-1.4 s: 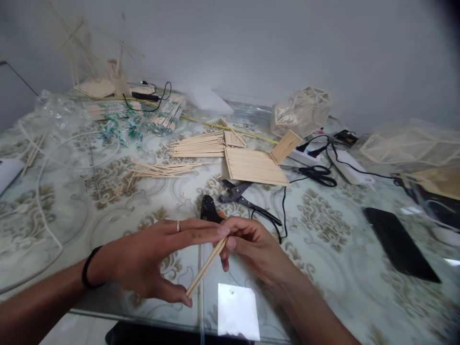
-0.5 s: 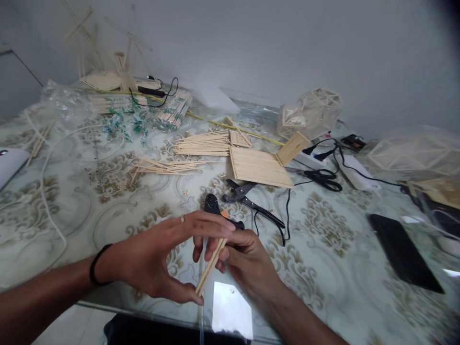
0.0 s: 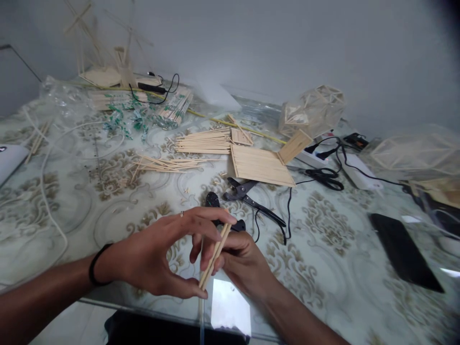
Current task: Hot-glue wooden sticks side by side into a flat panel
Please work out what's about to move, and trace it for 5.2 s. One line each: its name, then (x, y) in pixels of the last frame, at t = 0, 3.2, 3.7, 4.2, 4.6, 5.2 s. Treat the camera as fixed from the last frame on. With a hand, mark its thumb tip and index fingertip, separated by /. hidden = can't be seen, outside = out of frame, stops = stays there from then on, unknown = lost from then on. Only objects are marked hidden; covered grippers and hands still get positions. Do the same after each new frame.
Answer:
narrow panel of glued wooden sticks: (215, 256) (214, 257) (209, 244) (199, 219) (192, 203) (199, 205)
black hot glue gun: (218, 206) (218, 206) (218, 206) (218, 206) (218, 216) (270, 219)
right hand: (209, 264)/(204, 266) (231, 232)/(220, 232) (249, 208)/(250, 232) (260, 200)/(262, 200) (222, 226)/(215, 213) (243, 227)/(246, 229)

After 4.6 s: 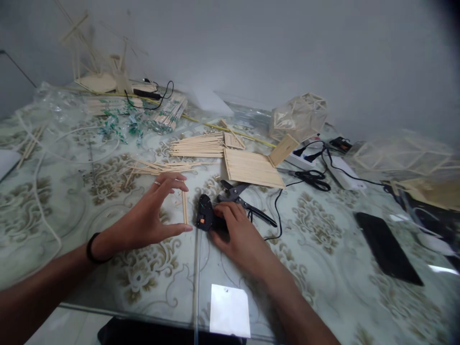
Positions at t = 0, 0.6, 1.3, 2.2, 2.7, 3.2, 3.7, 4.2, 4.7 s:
narrow panel of glued wooden sticks: (185, 205) (192, 207) (197, 219) (198, 221) (199, 222) (200, 226) (200, 229) (201, 233) (201, 236)
black hot glue gun: (211, 218) (257, 218) (241, 251) (239, 253) (244, 250) (249, 245) (251, 241) (256, 237) (261, 234)
left hand: (189, 223)/(186, 195) (192, 233)/(195, 194) (195, 262)/(200, 204) (192, 268)/(201, 203) (192, 269)/(202, 204) (191, 276)/(204, 208) (190, 283)/(204, 210) (191, 288)/(206, 211) (192, 289)/(207, 212)
right hand: (216, 228)/(209, 216) (234, 227)/(237, 230) (215, 266)/(223, 258) (213, 269)/(206, 255) (217, 262)/(216, 232) (220, 255)/(219, 228) (221, 248)/(219, 226) (225, 240)/(222, 224) (231, 235)/(228, 226)

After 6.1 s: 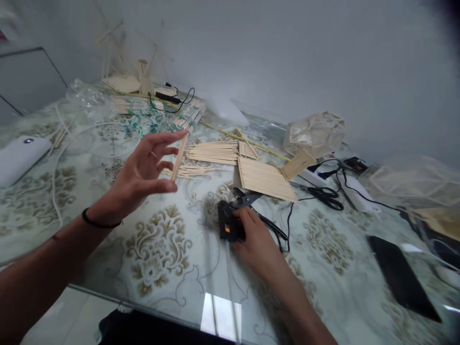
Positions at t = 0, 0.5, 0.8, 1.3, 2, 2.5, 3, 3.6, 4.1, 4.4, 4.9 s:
narrow panel of glued wooden sticks: (180, 157) (149, 130) (145, 132) (146, 131) (208, 208) (212, 216) (214, 221) (218, 228) (219, 232) stops
single wooden stick: hidden hidden hidden hidden (237, 273) (237, 279) (242, 249) (227, 231) (226, 233) stops
left hand: (179, 194)/(179, 142) (162, 150)/(142, 120) (159, 146)/(137, 122) (161, 158)/(138, 116) (207, 238)/(218, 197) (208, 248)/(225, 207) (212, 256)/(228, 205) (215, 273)/(232, 210) (216, 275)/(236, 214) stops
right hand: (228, 230)/(227, 223) (178, 193)/(172, 190) (148, 179)/(141, 183) (160, 171)/(158, 173) (238, 258)/(228, 252) (242, 305)/(226, 254) (232, 276)/(256, 216) (215, 268)/(249, 205) (210, 267)/(252, 206) (209, 269)/(251, 207) (210, 276)/(252, 206)

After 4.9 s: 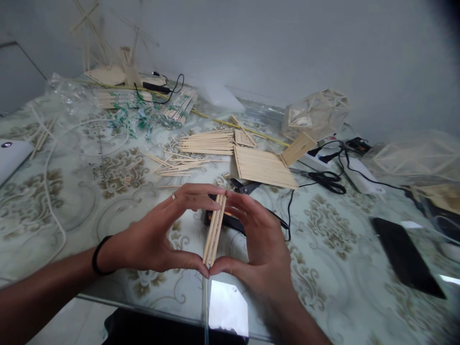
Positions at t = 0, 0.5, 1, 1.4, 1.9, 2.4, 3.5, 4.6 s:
narrow panel of glued wooden sticks: (213, 230) (213, 229) (213, 229) (213, 229) (213, 229) (212, 228) (212, 226) (203, 199)
single wooden stick: (218, 232) (219, 231) (218, 231) (217, 231) (217, 231) (217, 229) (216, 228) (203, 202)
left hand: (213, 272)/(228, 211) (210, 277)/(226, 211) (212, 280)/(230, 210) (211, 271)/(230, 214) (213, 279)/(231, 214) (211, 278)/(227, 212) (210, 275)/(224, 213) (186, 200)/(206, 192)
right hand: (204, 276)/(246, 199) (205, 275)/(246, 197) (205, 269)/(248, 196) (204, 263)/(246, 198) (205, 267)/(246, 200) (204, 266)/(244, 199) (204, 260)/(238, 204) (273, 212)/(262, 215)

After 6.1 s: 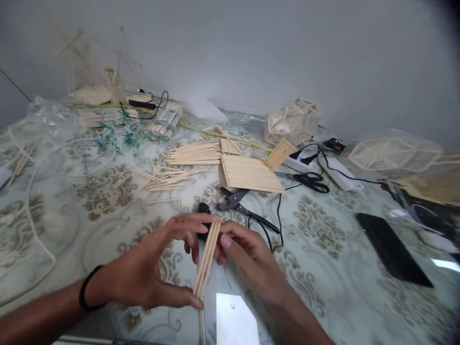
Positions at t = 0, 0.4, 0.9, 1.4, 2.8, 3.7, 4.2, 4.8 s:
narrow panel of glued wooden sticks: (206, 261) (207, 265) (212, 283) (213, 286) (205, 267) (198, 261) (196, 248) (201, 248)
single wooden stick: (210, 263) (210, 267) (216, 285) (218, 288) (209, 269) (202, 262) (200, 249) (205, 249)
left hand: (200, 314)/(207, 236) (198, 329)/(208, 234) outside/(219, 238) outside/(218, 240) outside/(211, 227) (201, 305)/(211, 228) (201, 291)/(207, 226) (203, 298)/(206, 232)
right hand: (220, 234)/(211, 248) (223, 225)/(218, 234) (197, 259)/(203, 254) (208, 242)/(206, 252) (209, 236)/(204, 240) (225, 225)/(224, 234) (256, 209)/(246, 209) (213, 239)/(205, 249)

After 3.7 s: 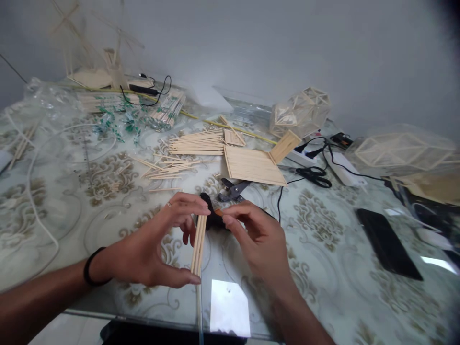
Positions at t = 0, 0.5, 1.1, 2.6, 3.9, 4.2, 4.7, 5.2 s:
narrow panel of glued wooden sticks: (198, 246) (196, 234) (202, 234) (200, 227) (197, 220) (194, 221) (187, 223) (193, 223)
single wooden stick: (202, 247) (200, 235) (205, 235) (204, 228) (200, 220) (197, 221) (190, 223) (196, 224)
left hand: (199, 286)/(212, 215) (200, 274)/(208, 213) (202, 280)/(208, 218) (203, 265)/(206, 213) (200, 251)/(203, 207) (197, 249)/(204, 209) (192, 256)/(193, 198) (196, 264)/(193, 201)
right hand: (225, 214)/(224, 222) (258, 198)/(248, 198) (213, 226)/(206, 235) (206, 236)/(208, 243) (207, 234)/(208, 242) (257, 202)/(260, 227) (303, 206)/(298, 200) (317, 203)/(311, 198)

